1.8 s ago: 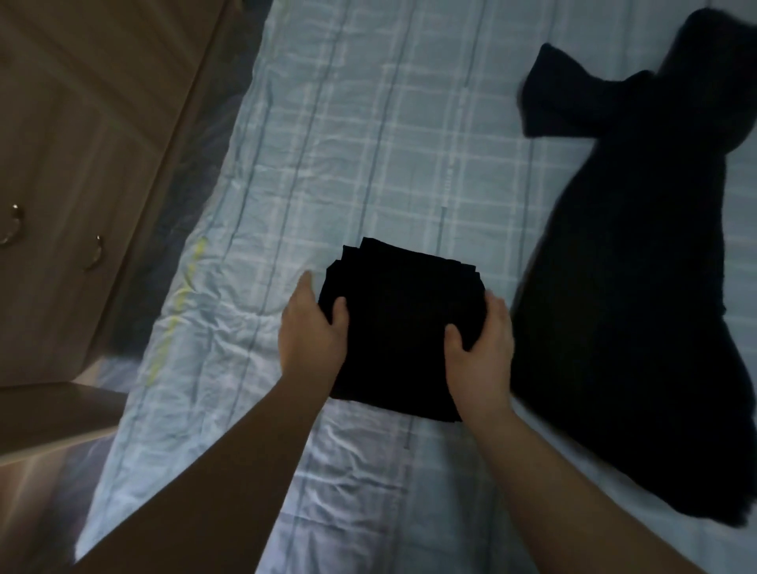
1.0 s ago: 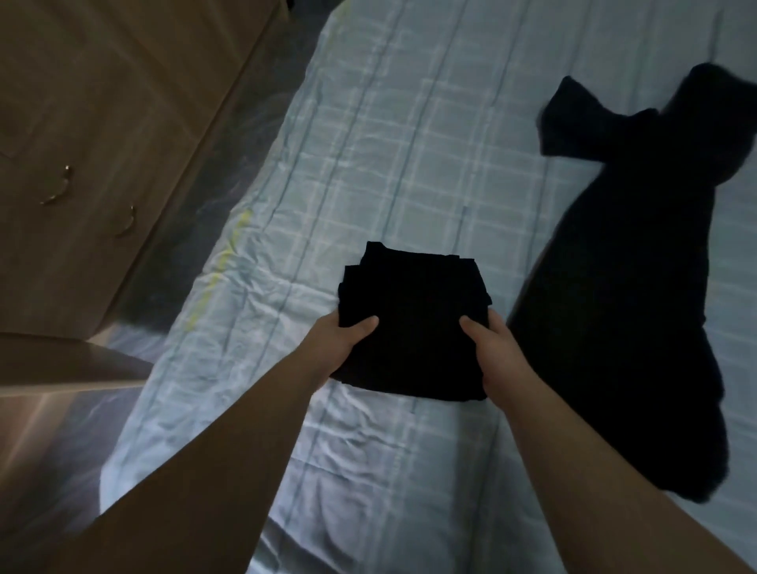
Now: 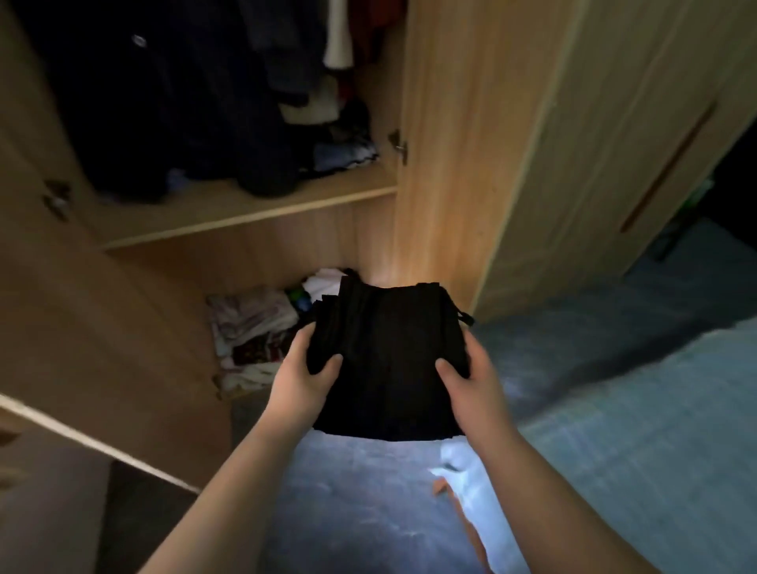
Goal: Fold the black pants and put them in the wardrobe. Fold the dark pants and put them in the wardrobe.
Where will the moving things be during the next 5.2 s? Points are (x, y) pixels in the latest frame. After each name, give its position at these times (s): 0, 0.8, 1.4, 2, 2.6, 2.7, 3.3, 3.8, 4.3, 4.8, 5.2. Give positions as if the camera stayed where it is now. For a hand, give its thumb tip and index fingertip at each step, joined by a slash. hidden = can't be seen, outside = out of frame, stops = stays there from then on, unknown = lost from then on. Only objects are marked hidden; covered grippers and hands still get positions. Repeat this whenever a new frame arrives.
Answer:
folded black pants: (390, 361) (359, 213) (341, 161) (346, 171) (344, 163) (342, 164) (342, 164) (342, 164) (342, 164) hidden hidden
left hand: (340, 353)/(326, 323) (323, 205)/(312, 187) (320, 159)/(306, 148) (344, 165)/(334, 151) (339, 166)/(329, 151) (339, 170)/(328, 154) (335, 228)/(322, 201) (369, 372)/(356, 325) (594, 480)/(586, 407) outside outside
right hand: (440, 359)/(446, 320) (393, 192)/(394, 168) (368, 142)/(370, 124) (349, 163)/(350, 149) (353, 165)/(354, 148) (354, 171)/(355, 153) (398, 227)/(401, 202) (448, 389)/(462, 347) (717, 569)/(739, 508) outside outside

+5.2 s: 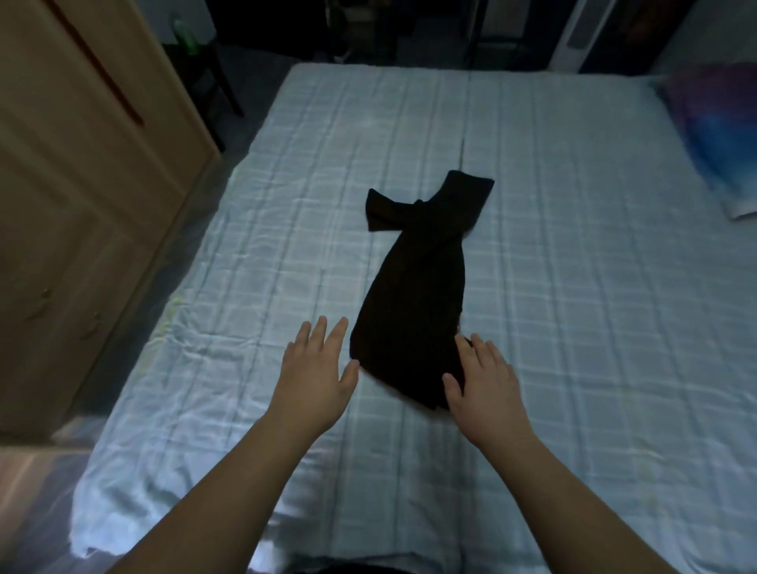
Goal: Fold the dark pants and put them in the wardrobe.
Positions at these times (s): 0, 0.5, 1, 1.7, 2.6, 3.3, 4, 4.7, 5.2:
dark brown pants with R patch: (420, 290) (420, 290) (417, 294) (402, 315) (404, 292) (421, 170) (318, 47) (319, 167) (319, 150)
left hand: (355, 357)/(341, 314) (412, 401)/(414, 356) (424, 402)/(418, 350) (395, 447)/(373, 390) (360, 259)/(359, 224) outside unknown
right hand: (446, 370)/(461, 332) (439, 407)/(457, 370) (433, 397)/(442, 389) (402, 417)/(393, 428) (408, 302)/(434, 243) outside unknown

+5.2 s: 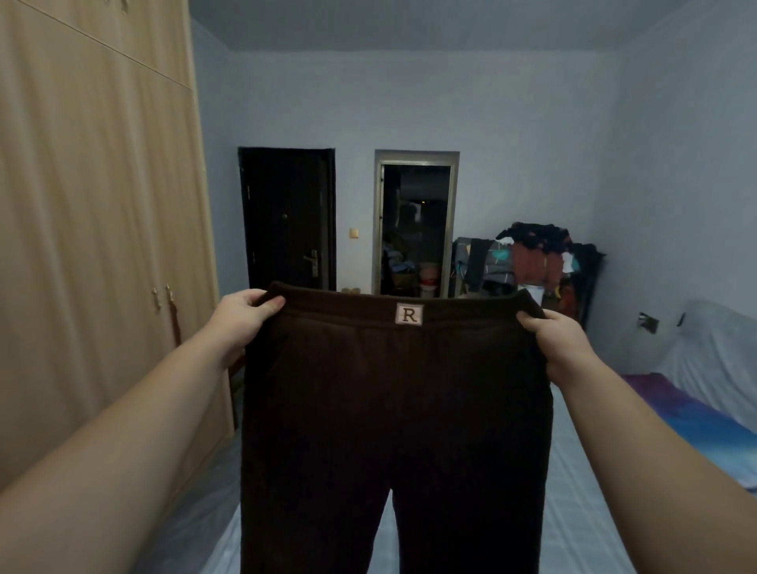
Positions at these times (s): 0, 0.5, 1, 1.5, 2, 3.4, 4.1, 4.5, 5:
dark brown pants with R patch: (396, 444) (389, 460) (389, 471) (377, 486) (371, 461) (468, 390) (447, 336) (448, 311) (465, 488)
left hand: (287, 297)/(288, 299) (318, 327)/(317, 341) (370, 344)/(380, 348) (407, 357)/(394, 345) (369, 323)/(375, 295) (417, 208)/(413, 195) (424, 206)/(422, 195) (428, 205)/(426, 193) (417, 450)/(425, 429)
right hand: (516, 316)/(510, 314) (468, 329)/(470, 341) (421, 346)/(416, 338) (412, 349)/(384, 350) (437, 337)/(437, 319) (494, 234)/(493, 222) (482, 231)/(482, 218) (485, 230)/(489, 213) (485, 467)/(482, 432)

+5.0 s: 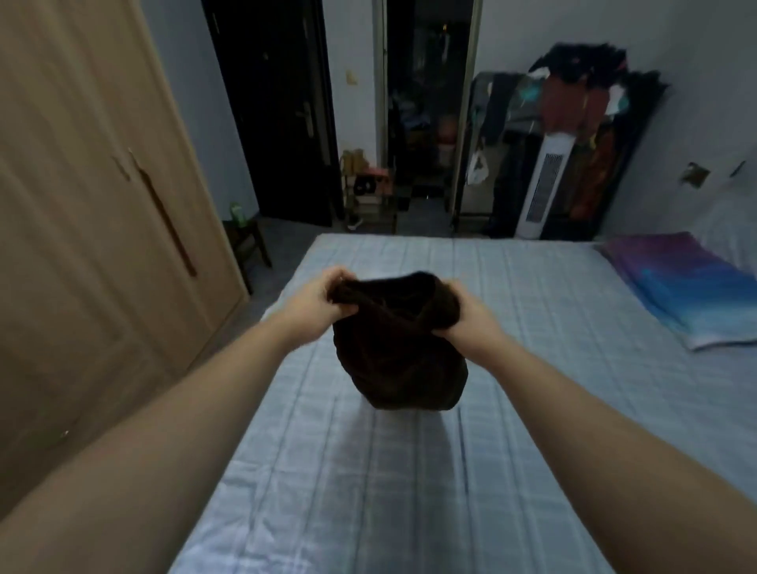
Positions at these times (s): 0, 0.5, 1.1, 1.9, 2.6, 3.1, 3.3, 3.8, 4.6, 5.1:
dark brown pants with R patch: (399, 349) (360, 570) outside (387, 497) (395, 460) (396, 451) (394, 438) (398, 408) (398, 394) (400, 384)
left hand: (351, 313)/(357, 291) outside outside (351, 463)/(351, 443) (359, 449)/(359, 444) (369, 442)/(363, 426) (370, 406)/(361, 405) (378, 389)/(379, 383) (387, 353)/(379, 354) (391, 343)/(392, 340)
right hand: (425, 329)/(427, 293) outside outside (435, 489)/(433, 461) (442, 464)/(440, 462) (427, 443)/(436, 437) (421, 409)/(428, 406) (429, 390)/(425, 390) (421, 360)/(424, 357) (422, 350)/(422, 344)

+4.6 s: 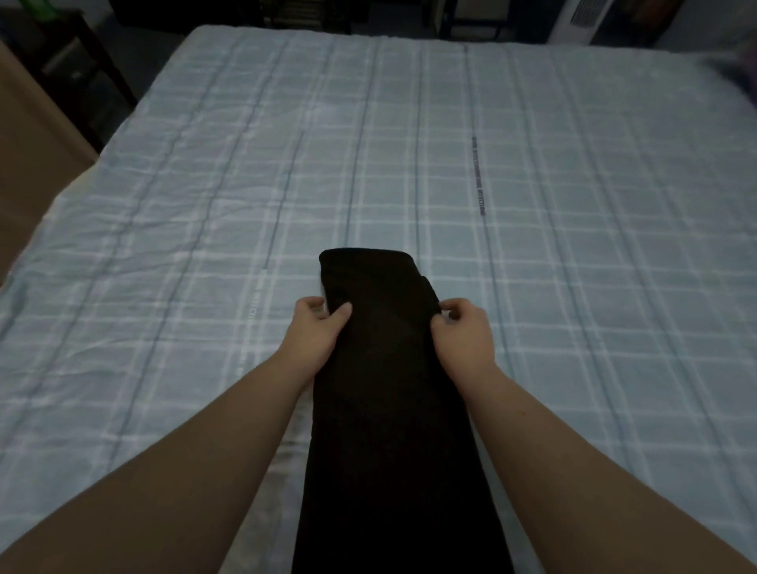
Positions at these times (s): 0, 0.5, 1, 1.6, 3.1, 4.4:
dark brown pants with R patch: (388, 432) (394, 402) (402, 405) (405, 459) outside hidden
left hand: (350, 305)/(332, 300) (359, 278)/(363, 267) (368, 278)/(368, 260) (357, 316)/(331, 273) unknown
right hand: (436, 315)/(438, 302) (436, 289)/(433, 271) (443, 276)/(444, 274) (438, 335)/(452, 293) unknown

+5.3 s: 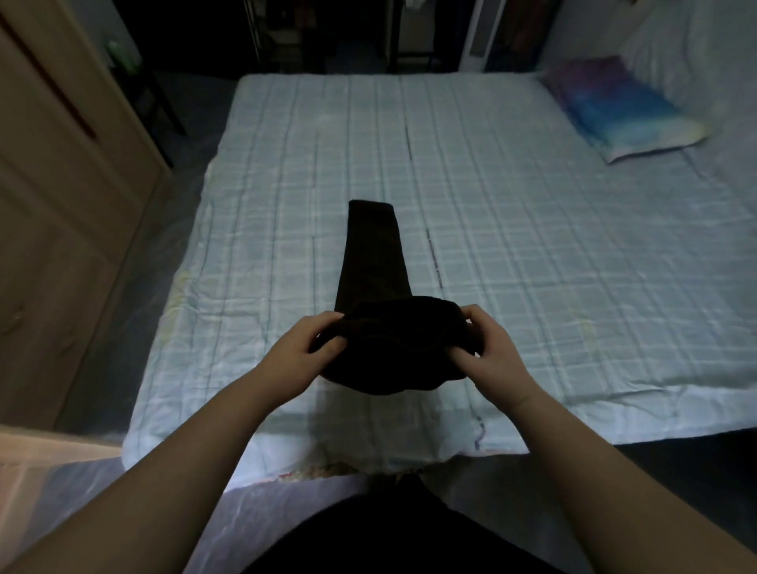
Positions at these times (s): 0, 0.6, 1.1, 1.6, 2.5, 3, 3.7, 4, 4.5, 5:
dark brown pants with R patch: (388, 320) (381, 241) (374, 244) (372, 243) (372, 267) (372, 267) (372, 267) (371, 269) (370, 236) (370, 222)
left hand: (345, 336)/(355, 325) (348, 166)/(351, 175) (348, 196)/(343, 195) (347, 202)/(339, 187) (364, 232)/(358, 215) (364, 306)/(360, 289) (358, 347)/(365, 319) (345, 344)/(361, 317) (349, 276)/(357, 255) (347, 196)/(350, 185)
right hand: (447, 346)/(443, 326) (412, 175)/(415, 176) (398, 190)/(395, 197) (394, 200)/(399, 200) (374, 226)/(377, 209) (382, 303)/(384, 288) (392, 349)/(386, 326) (409, 341)/(389, 317) (412, 279)/(398, 254) (403, 199)/(398, 187)

